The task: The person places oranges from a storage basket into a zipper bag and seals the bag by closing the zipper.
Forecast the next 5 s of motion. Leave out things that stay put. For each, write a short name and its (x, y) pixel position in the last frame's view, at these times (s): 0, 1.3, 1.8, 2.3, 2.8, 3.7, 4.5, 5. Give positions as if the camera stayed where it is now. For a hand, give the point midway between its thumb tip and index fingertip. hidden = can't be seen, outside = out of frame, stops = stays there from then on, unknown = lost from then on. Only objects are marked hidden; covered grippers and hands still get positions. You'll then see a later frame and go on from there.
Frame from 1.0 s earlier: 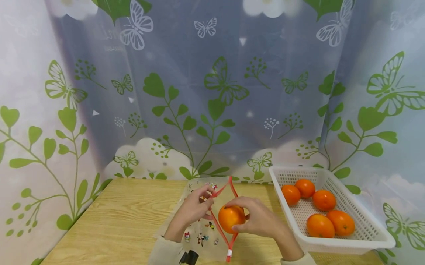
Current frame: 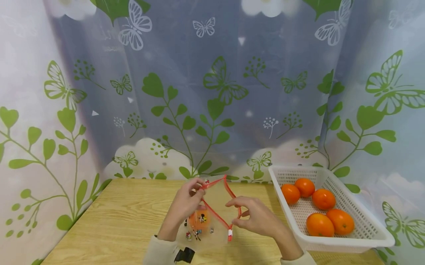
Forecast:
clear zipper bag with red zip and cartoon print: (209, 216) (215, 219) (219, 220) stops
orange: (200, 219) (193, 225) (201, 225) stops
left hand: (207, 185) (214, 184) (221, 189) (219, 189) (219, 188) (220, 191) stops
right hand: (228, 211) (243, 203) (253, 196) (257, 194) (263, 190) (271, 189) (284, 191) (294, 195)

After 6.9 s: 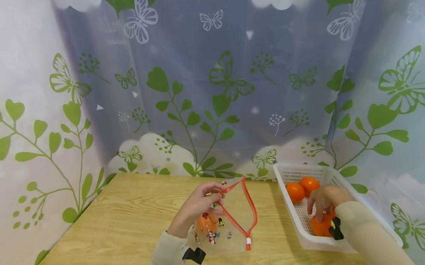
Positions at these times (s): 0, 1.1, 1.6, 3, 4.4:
orange: (323, 225) (318, 219) (318, 221) (307, 203) (285, 203)
right hand: (308, 211) (305, 208) (304, 209) (298, 195) (276, 198)

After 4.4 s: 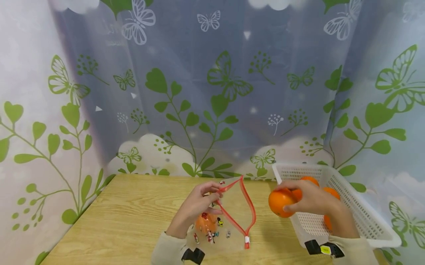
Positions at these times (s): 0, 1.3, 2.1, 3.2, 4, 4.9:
orange: (283, 202) (277, 207) (274, 206) (265, 204) (261, 205) (257, 206)
right hand: (275, 197) (270, 202) (267, 201) (259, 200) (255, 201) (251, 203)

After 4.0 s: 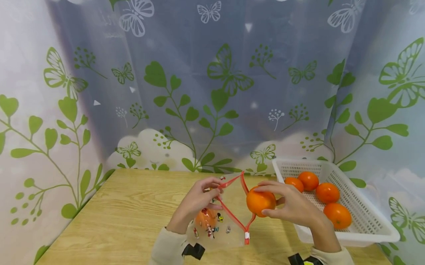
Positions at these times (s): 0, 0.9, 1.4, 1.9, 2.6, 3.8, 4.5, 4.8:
orange: (261, 201) (257, 202) (248, 208) (244, 209) (223, 223) (204, 229) (207, 229) (210, 231)
left hand: (223, 185) (224, 186) (223, 185) (222, 183) (220, 182) (214, 175) (229, 180) (236, 184)
right hand: (255, 197) (251, 199) (242, 204) (239, 206) (240, 206) (254, 194) (262, 190) (264, 190)

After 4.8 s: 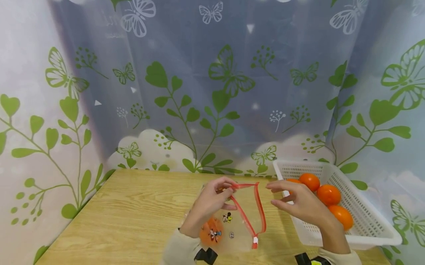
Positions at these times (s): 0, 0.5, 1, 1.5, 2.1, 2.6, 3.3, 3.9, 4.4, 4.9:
orange: (294, 187) (294, 187) (294, 187) (294, 187) (294, 187) (295, 189) (296, 190) (298, 193) (300, 193) (302, 189)
right hand: (265, 192) (269, 192) (276, 190) (283, 186) (289, 183) (287, 183) (288, 186) (288, 189) (290, 189) (291, 185)

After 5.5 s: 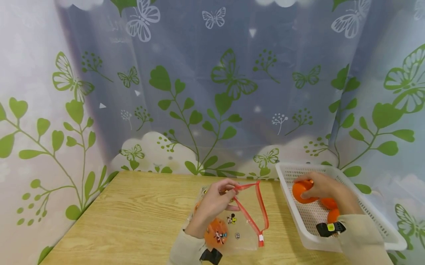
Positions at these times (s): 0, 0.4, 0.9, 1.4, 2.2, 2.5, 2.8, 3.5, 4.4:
orange: (305, 191) (303, 190) (298, 194) (291, 198) (283, 200) (281, 200) (280, 200) (273, 202) (264, 206)
right hand: (294, 188) (291, 187) (287, 190) (280, 193) (273, 196) (272, 196) (271, 196) (265, 198) (256, 203)

